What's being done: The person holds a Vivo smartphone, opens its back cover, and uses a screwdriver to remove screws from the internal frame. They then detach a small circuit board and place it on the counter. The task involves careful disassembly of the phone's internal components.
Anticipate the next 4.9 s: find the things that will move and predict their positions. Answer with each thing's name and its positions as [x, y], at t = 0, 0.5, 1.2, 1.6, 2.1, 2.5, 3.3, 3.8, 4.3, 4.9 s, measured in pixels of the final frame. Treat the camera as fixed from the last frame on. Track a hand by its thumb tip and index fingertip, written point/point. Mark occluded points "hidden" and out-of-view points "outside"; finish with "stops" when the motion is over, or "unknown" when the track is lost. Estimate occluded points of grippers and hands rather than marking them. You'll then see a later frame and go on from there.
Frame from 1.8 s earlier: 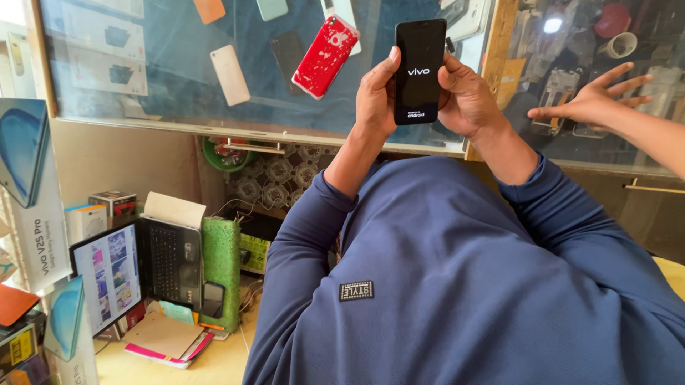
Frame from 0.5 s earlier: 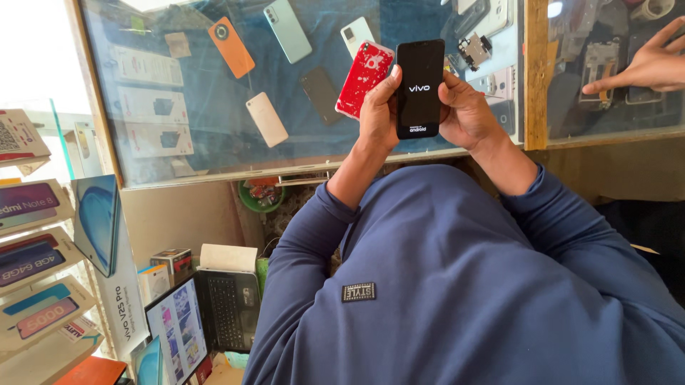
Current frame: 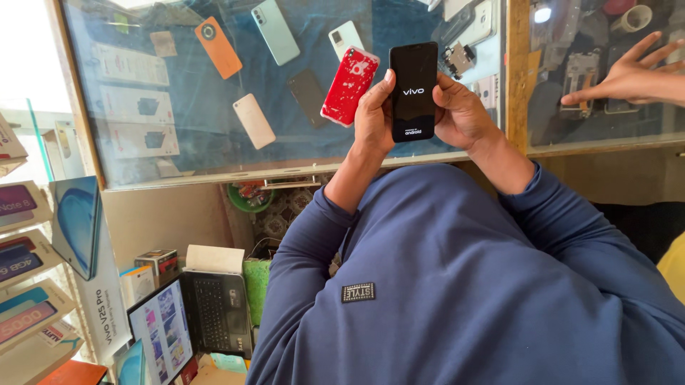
black Vivo smartphone: [413, 92] [418, 86] [421, 87] [419, 88] [423, 87] stops
left hand: [387, 69]/[406, 70] [390, 65]/[409, 64] [393, 68]/[414, 67] [390, 68]/[412, 67] [394, 70]/[414, 70] [397, 69]/[418, 67] stops
right hand: [437, 88]/[419, 72] [443, 81]/[421, 64] [448, 78]/[427, 66] [444, 82]/[424, 67] [447, 82]/[427, 67] [451, 81]/[428, 64] stops

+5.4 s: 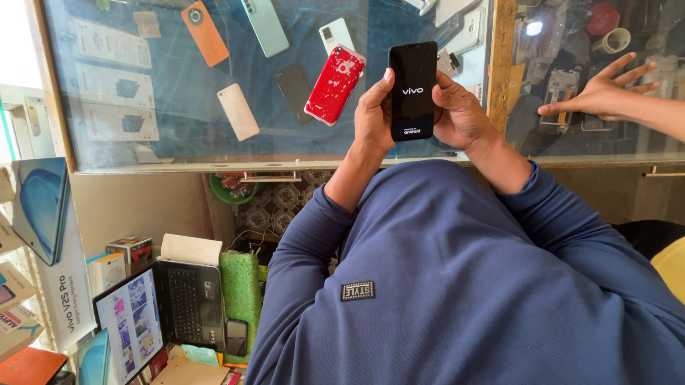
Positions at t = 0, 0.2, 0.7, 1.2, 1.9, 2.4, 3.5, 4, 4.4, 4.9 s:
black Vivo smartphone: [412, 91] [412, 92] [412, 92] [411, 91] [411, 92] [411, 92] [406, 88] [406, 87] [407, 83] [391, 86]
right hand: [437, 87]/[417, 69] [437, 88]/[418, 70] [436, 87]/[418, 69] [436, 88]/[418, 71] [436, 88]/[418, 70] [436, 88]/[418, 71] [431, 84]/[437, 60] [429, 82]/[435, 68] [428, 83]/[430, 72] [465, 93]/[483, 83]

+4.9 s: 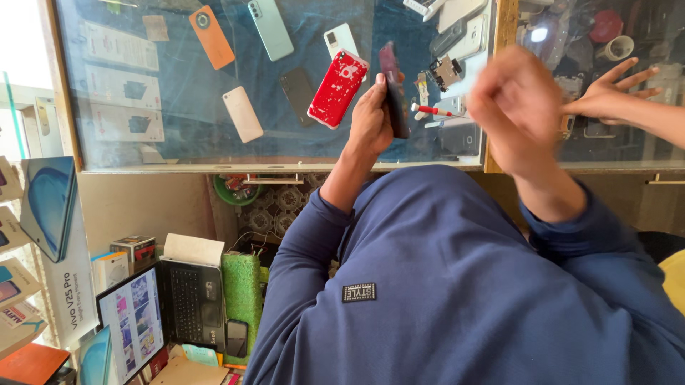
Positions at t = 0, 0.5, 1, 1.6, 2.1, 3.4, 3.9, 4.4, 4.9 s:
white phone battery with yellow edges: hidden [395, 107] [402, 105] [404, 96] [417, 97] [487, 69] stops
small black circuit board module: hidden [392, 138] [404, 135] [411, 134] [406, 134] [406, 141] [409, 142] [412, 134] [409, 130]
left hand: [379, 72]/[401, 73] [363, 63]/[438, 71] [372, 62]/[438, 60] [371, 72]/[418, 46] [362, 75]/[408, 58] [381, 83]/[410, 63] [402, 106]/[411, 68] [404, 97]/[411, 70] [398, 98]/[405, 74]
right hand: [467, 98]/[484, 89] [520, 332]/[551, 351] [479, 305]/[505, 317] [406, 115]/[420, 94] [430, 102]/[441, 105] [487, 84]/[484, 82] [442, 121]/[448, 114] [426, 139]/[427, 120] [428, 129]/[429, 109]

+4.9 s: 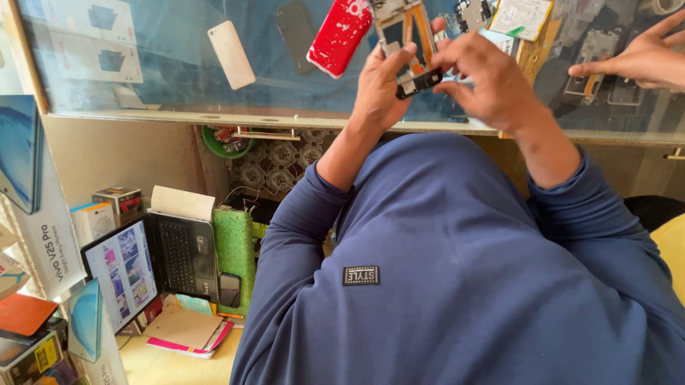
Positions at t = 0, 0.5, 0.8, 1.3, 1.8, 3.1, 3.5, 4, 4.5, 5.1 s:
black Vivo smartphone: [407, 41] [381, 42] [393, 39] [413, 39] [412, 39] [410, 32] [414, 26] [418, 9] outside [419, 5]
red and white screwdriver: [449, 67] [446, 66] [505, 18] [471, 59] [470, 55] [454, 69] [458, 66] [454, 42] [443, 29] [479, 10]
small black circuit board module: [420, 83] [404, 80] [414, 78] [430, 89] [428, 88] [423, 84] [425, 77] [421, 66] [414, 51] [421, 53]
left hand: [411, 45]/[420, 15] [396, 81]/[398, 23] [406, 80]/[411, 23] [429, 79]/[439, 24] [428, 78]/[439, 23] [425, 75]/[435, 20] [428, 67]/[436, 14] [434, 51]/[450, 3] [428, 29]/outside [420, 42]/outside
right hand: [440, 84]/[446, 60] [448, 76]/[455, 65] [488, 32]/[512, 1] [459, 70]/[501, 17] [460, 69]/[499, 19] [435, 81]/[449, 44] [437, 78]/[450, 44] [438, 51]/[452, 9] [439, 35]/outside [470, 19]/outside

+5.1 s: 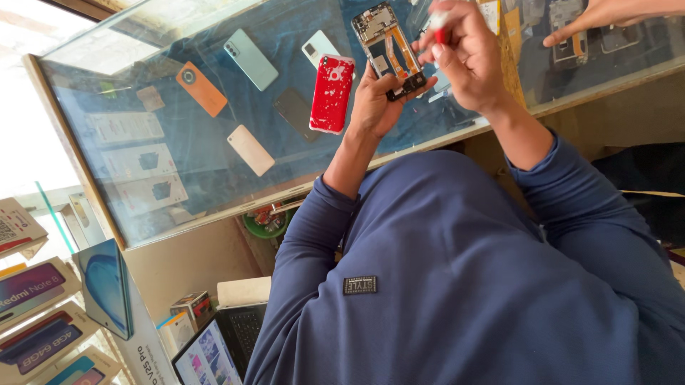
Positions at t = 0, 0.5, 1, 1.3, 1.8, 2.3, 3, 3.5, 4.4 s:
black Vivo smartphone: [390, 51] [387, 52] [389, 58] [388, 63] [385, 65] [385, 63] [387, 63] [379, 63] [381, 67]
red and white screwdriver: [440, 35] [420, 86] [439, 69] [456, 87] [447, 107] [432, 121] [465, 99] [496, 34] [481, 66]
small black circuit board module: [407, 87] [404, 95] [406, 95] [401, 93] [400, 91] [403, 90] [406, 92] [438, 36] [436, 101]
left hand: [402, 79]/[395, 36] [405, 82]/[395, 33] [397, 66]/[401, 52] [389, 62]/[398, 50] [387, 62]/[398, 48] [392, 61]/[411, 49] [384, 60]/[397, 47] [346, 66]/[392, 42] [344, 72]/[392, 47]
right hand: [436, 44]/[435, 21] [415, 95]/[417, 85] [431, 64]/[426, 62] [455, 82]/[439, 81] [422, 107]/[428, 97] [423, 117]/[414, 115] [446, 85]/[437, 82] [454, 43]/[471, 30] [466, 67]/[454, 51]

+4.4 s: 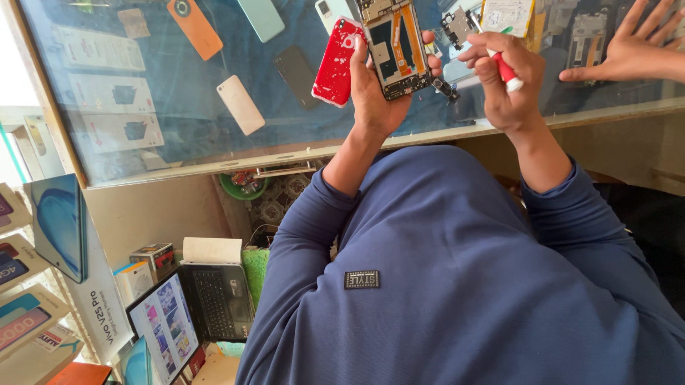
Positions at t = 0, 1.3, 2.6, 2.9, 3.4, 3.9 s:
red and white screwdriver: [500, 64] [465, 100] [453, 94] [468, 65] [469, 75] [448, 88]
left hand: [357, 40]/[412, 23] [363, 38]/[418, 23] [374, 42]/[419, 28] stops
right hand: [485, 63]/[476, 43] [430, 94]/[438, 88] [439, 87]/[437, 80] [432, 71]/[451, 46] [437, 81]/[452, 61] [439, 84]/[436, 76]

